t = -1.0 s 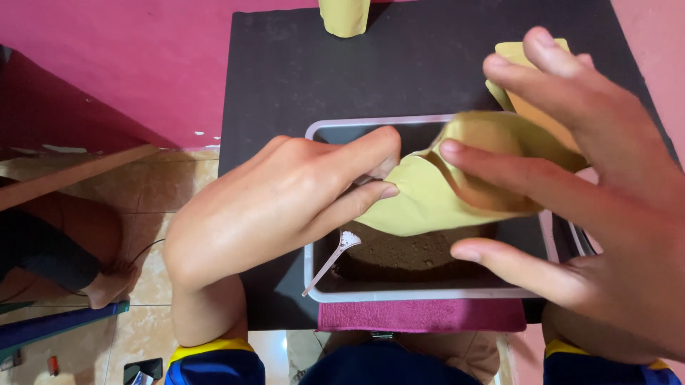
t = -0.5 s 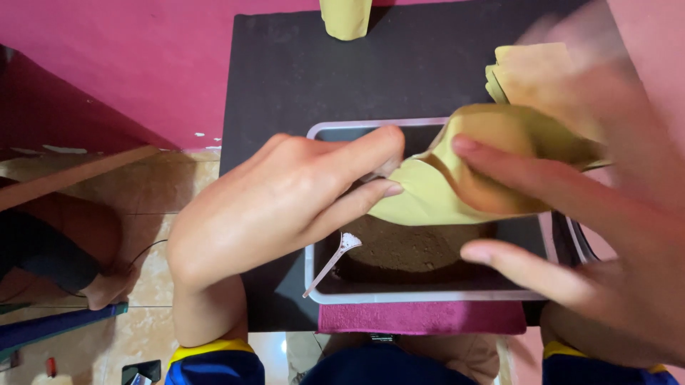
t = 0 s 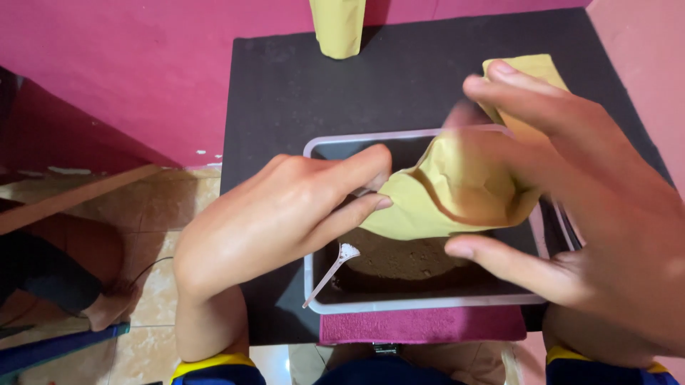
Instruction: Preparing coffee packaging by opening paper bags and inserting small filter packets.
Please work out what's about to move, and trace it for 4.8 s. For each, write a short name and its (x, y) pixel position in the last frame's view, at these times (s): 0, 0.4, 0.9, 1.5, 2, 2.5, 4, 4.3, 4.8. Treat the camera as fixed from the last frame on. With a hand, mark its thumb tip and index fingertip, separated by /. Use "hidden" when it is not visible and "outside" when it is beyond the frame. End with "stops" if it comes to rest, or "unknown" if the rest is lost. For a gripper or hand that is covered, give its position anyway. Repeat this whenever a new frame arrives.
yellow paper stand-up pouch: (455, 187) (461, 187) (443, 193) (428, 181) (439, 192) (424, 201) (450, 132) (458, 109) (408, 97)
left hand: (381, 200)/(351, 195) (376, 194)/(348, 193) (368, 194)/(335, 195) (373, 210)/(376, 167) (365, 199)/(374, 204) (378, 200)/(371, 197) (410, 172)/(403, 70) (410, 164)/(399, 62) (356, 90)/(364, 48)
right hand: (457, 243)/(467, 127) (453, 250)/(449, 163) (461, 255)/(459, 164) (496, 228)/(474, 182) (494, 221)/(485, 199) (505, 250)/(460, 218) (521, 119)/(599, 59) (538, 73)/outside (455, 163)/(425, 152)

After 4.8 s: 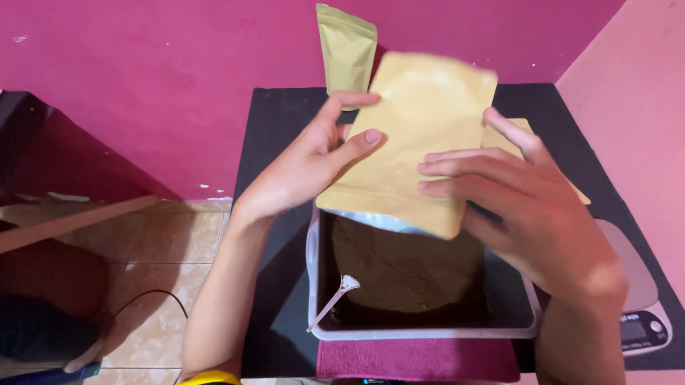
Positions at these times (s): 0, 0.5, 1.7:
yellow paper stand-up pouch: (415, 142) (430, 200) (431, 230)
left hand: (376, 134)/(381, 104) (402, 165)/(372, 178) (429, 202)/(369, 203)
right hand: (452, 197)/(428, 186) (478, 179)/(486, 154) (450, 206)/(484, 214)

